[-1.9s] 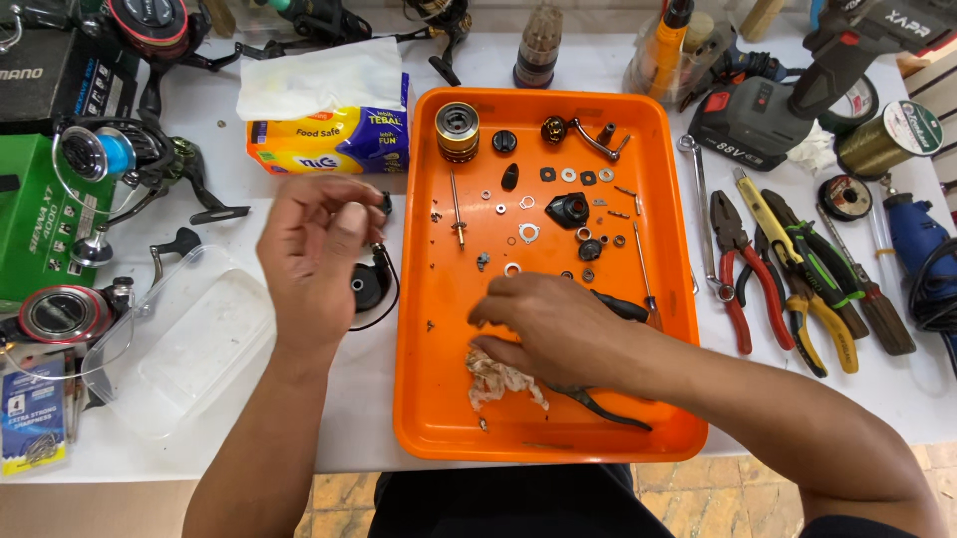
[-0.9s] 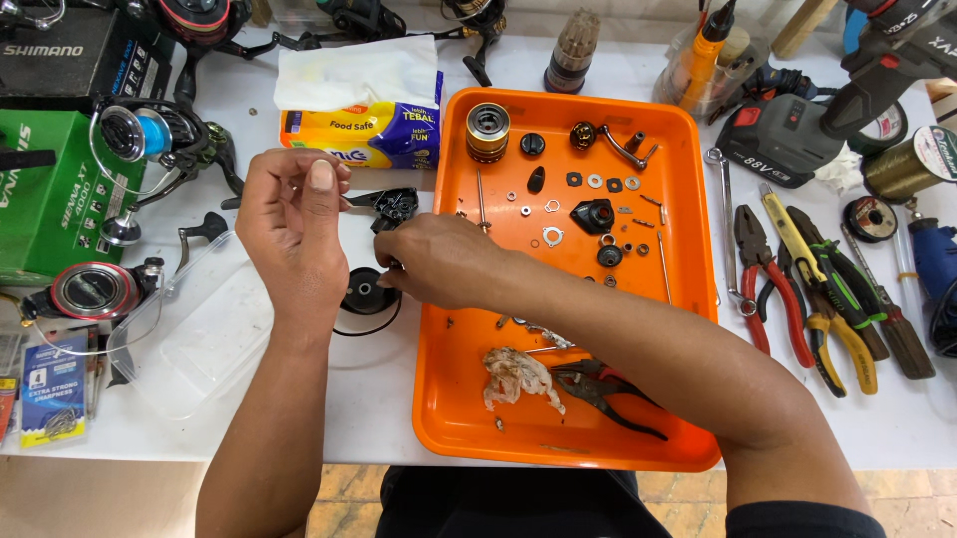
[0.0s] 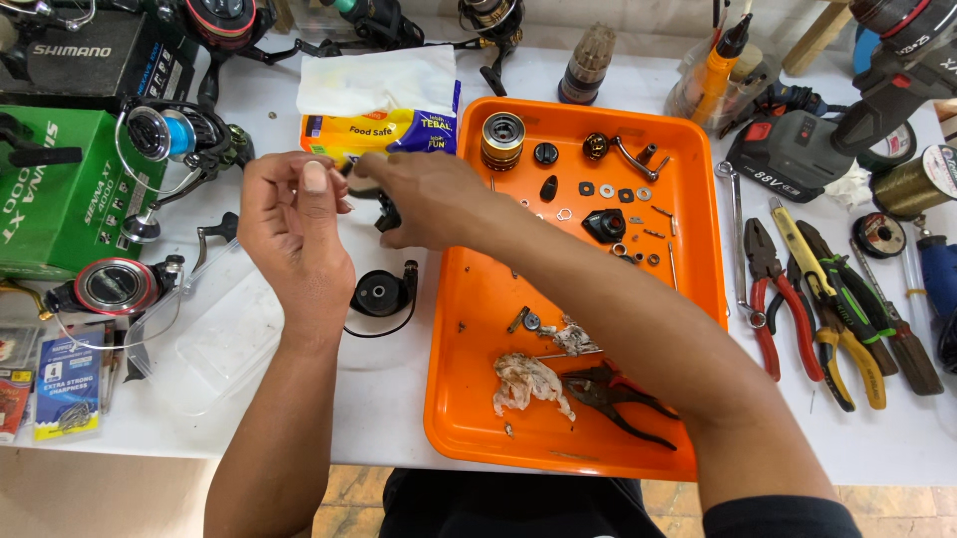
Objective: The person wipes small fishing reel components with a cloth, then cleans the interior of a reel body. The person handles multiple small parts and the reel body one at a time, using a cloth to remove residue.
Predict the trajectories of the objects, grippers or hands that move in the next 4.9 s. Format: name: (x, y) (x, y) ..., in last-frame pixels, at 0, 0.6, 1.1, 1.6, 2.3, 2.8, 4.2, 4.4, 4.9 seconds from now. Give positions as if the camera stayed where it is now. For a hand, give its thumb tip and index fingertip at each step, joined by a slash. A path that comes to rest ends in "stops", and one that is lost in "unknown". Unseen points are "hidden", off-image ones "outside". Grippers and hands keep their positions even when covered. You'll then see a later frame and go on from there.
black fishing reel body: (384, 206) (513, 269) (521, 271) (512, 271) (513, 274) (523, 271) (526, 287) (524, 288) (514, 272)
crumpled stained white tissue: (529, 384) (529, 384) (520, 387) (567, 360) (531, 308) (554, 316) (542, 321) (542, 324) (569, 272)
left hand: (310, 168)/(320, 167) (499, 243)/(525, 212) (498, 250)/(533, 209) (481, 263)/(522, 221) (506, 273)/(542, 228) (504, 270)/(539, 229) (512, 274)/(553, 232) (513, 264)/(565, 235) (485, 251)/(532, 214)
right hand: (387, 243)/(366, 176) (481, 315)/(515, 232) (537, 398)/(515, 368) (556, 353)/(549, 343) (532, 287)/(530, 271) (547, 293)/(538, 284) (535, 304)/(520, 304) (540, 304)/(523, 304) (569, 280)/(572, 254)

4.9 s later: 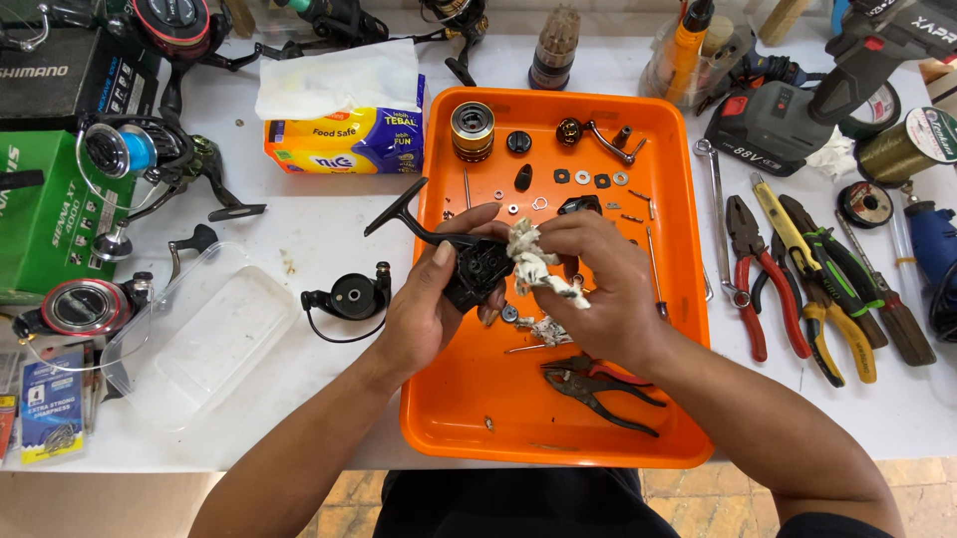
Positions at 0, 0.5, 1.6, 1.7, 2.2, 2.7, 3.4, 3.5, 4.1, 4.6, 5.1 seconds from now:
black fishing reel body: (474, 269) (487, 271) (485, 278) (480, 280) (479, 291) (489, 287) (493, 287) (452, 284) (476, 270) (475, 267) (470, 275)
crumpled stained white tissue: (534, 265) (515, 279) (509, 291) (500, 300) (495, 305) (508, 274) (548, 245) (547, 237) (573, 246) (560, 263) (542, 264)
left hand: (447, 248)/(494, 208) (494, 273)/(515, 216) (497, 277)/(517, 221) (490, 274)/(514, 225) (488, 272)/(524, 248) (479, 286)/(519, 246) (499, 299)/(548, 292) (478, 283)/(510, 252) (457, 254)/(496, 203) (491, 289)/(501, 225) (523, 304)/(507, 252)
right hand: (537, 272)/(537, 246) (515, 262)/(512, 258) (513, 268)/(504, 284) (503, 275)/(491, 284) (502, 315)/(501, 310) (497, 252)/(505, 272) (527, 263)/(526, 264) (542, 247)/(539, 243) (575, 254)/(555, 228) (570, 284)/(536, 257) (536, 274)/(527, 254)

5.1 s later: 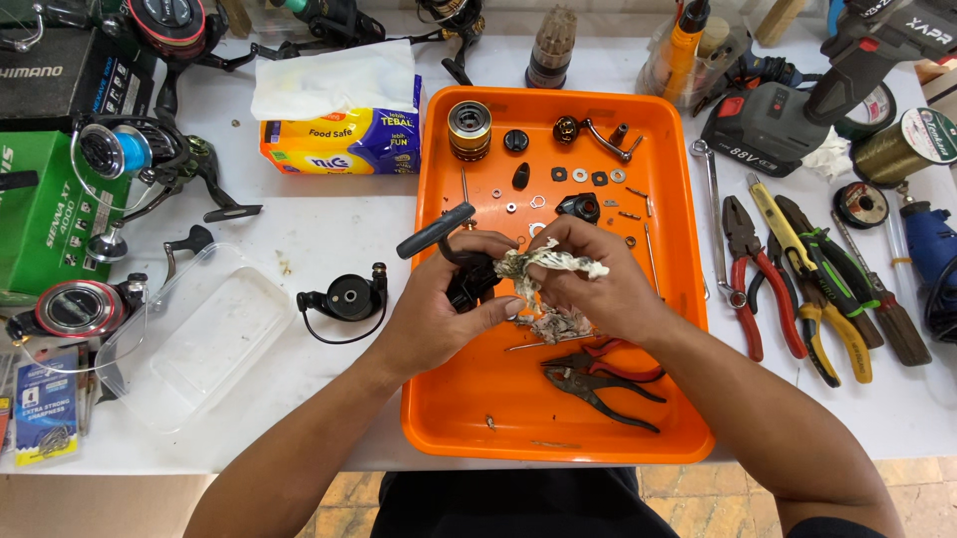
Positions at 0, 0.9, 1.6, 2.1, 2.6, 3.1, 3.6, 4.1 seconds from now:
black fishing reel body: (470, 276) (442, 264) (455, 272) (464, 289) (450, 282) (464, 280) (476, 292) (481, 295)
crumpled stained white tissue: (541, 266) (535, 255) (518, 258) (522, 256) (514, 266) (528, 267) (503, 284) (496, 299)
left hand: (522, 306)/(506, 254) (491, 261)/(468, 238) (504, 266)/(485, 242) (507, 277)/(503, 259) (502, 271)/(507, 264) (448, 240)/(504, 236) (461, 254)/(512, 245) (466, 254)/(515, 229)
right hand: (535, 276)/(526, 255) (539, 257)/(540, 249) (530, 268)/(523, 250) (526, 269)/(534, 250) (507, 282)/(506, 243) (535, 269)/(537, 244) (521, 271)/(504, 269) (493, 289)/(488, 295)

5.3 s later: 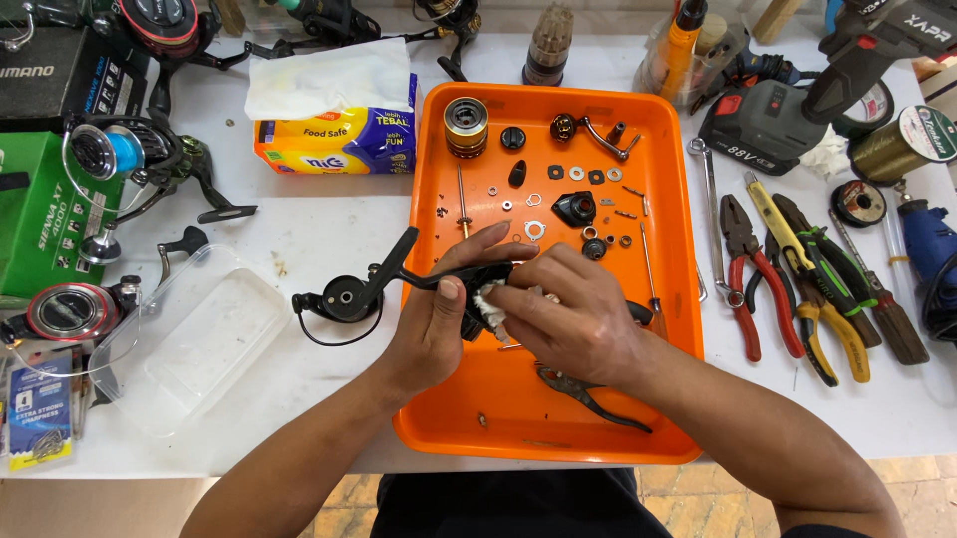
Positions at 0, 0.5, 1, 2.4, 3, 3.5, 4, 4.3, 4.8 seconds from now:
crumpled stained white tissue: (492, 303) (499, 305) (534, 280) (521, 276) (494, 289) (523, 274) (489, 281) stops
left hand: (449, 279)/(501, 226) (478, 293)/(502, 234) (427, 266)/(498, 218) (437, 246)/(505, 222) (448, 250)/(500, 222) (431, 244)/(485, 207) (463, 263)/(495, 218) (487, 282)/(499, 226) (467, 269)/(497, 225)
right hand: (504, 290)/(487, 298) (499, 297)/(486, 296) (535, 276)/(532, 266) (534, 269)/(524, 259) (502, 287)/(491, 284) (534, 263)/(527, 249) (505, 276)/(488, 264) (503, 277)/(500, 271) (492, 273)/(484, 273)

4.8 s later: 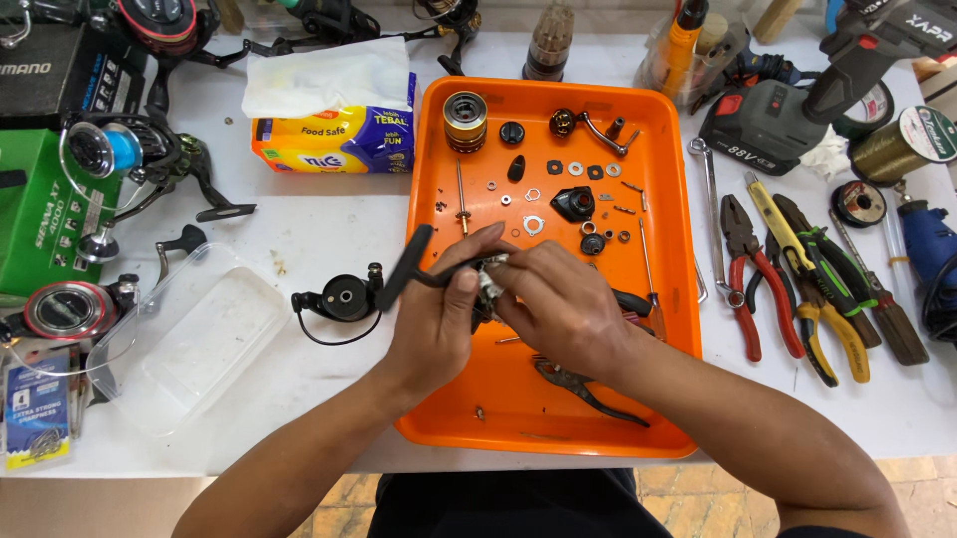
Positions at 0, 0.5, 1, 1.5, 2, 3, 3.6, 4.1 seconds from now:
black fishing reel body: (474, 284) (470, 271) (463, 278) (472, 278) (476, 273) (454, 293) (468, 287) (447, 279)
crumpled stained white tissue: (489, 281) (543, 255) (535, 276) (492, 306) (491, 303) (486, 322) (481, 319) (510, 299)
left hand: (469, 268)/(499, 224) (446, 253)/(485, 204) (428, 238)/(495, 213) (473, 275)/(504, 220) (471, 270)/(503, 217) (458, 323)/(493, 235) (470, 315)/(504, 231) (381, 270)/(463, 210)
right hand: (493, 273)/(486, 273) (553, 249)/(547, 235) (543, 271)/(538, 257) (497, 297)/(484, 285) (504, 294)/(485, 283) (496, 312)/(479, 302) (482, 317)/(469, 297) (511, 304)/(505, 291)

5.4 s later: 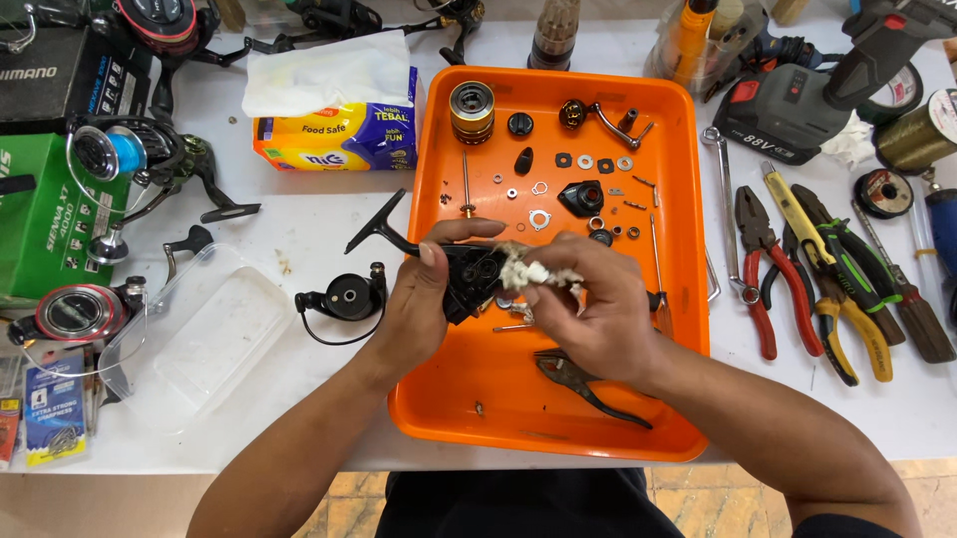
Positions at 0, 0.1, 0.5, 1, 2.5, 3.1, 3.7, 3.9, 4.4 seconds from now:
black fishing reel body: (468, 276) (465, 277) (477, 283) (472, 279) (480, 282) (476, 277) (478, 283) (481, 283) (482, 290)
crumpled stained white tissue: (526, 273) (512, 277) (516, 297) (527, 260) (505, 284) (500, 261) (503, 275) (503, 277) (494, 293)
left hand: (423, 247)/(489, 234) (424, 244)/(494, 234) (486, 264)/(528, 237) (441, 239)/(502, 225) (475, 261)/(507, 221) (452, 246)/(498, 214) (473, 265)/(505, 218) (476, 272)/(507, 222) (470, 268)/(512, 233)
right hand: (522, 282)/(517, 265) (515, 284)/(511, 270) (496, 286)/(501, 280) (535, 265)/(547, 252) (502, 288)/(508, 260) (504, 276)/(492, 276) (504, 274)/(507, 265) (504, 274)/(506, 279) (502, 286)/(502, 301)

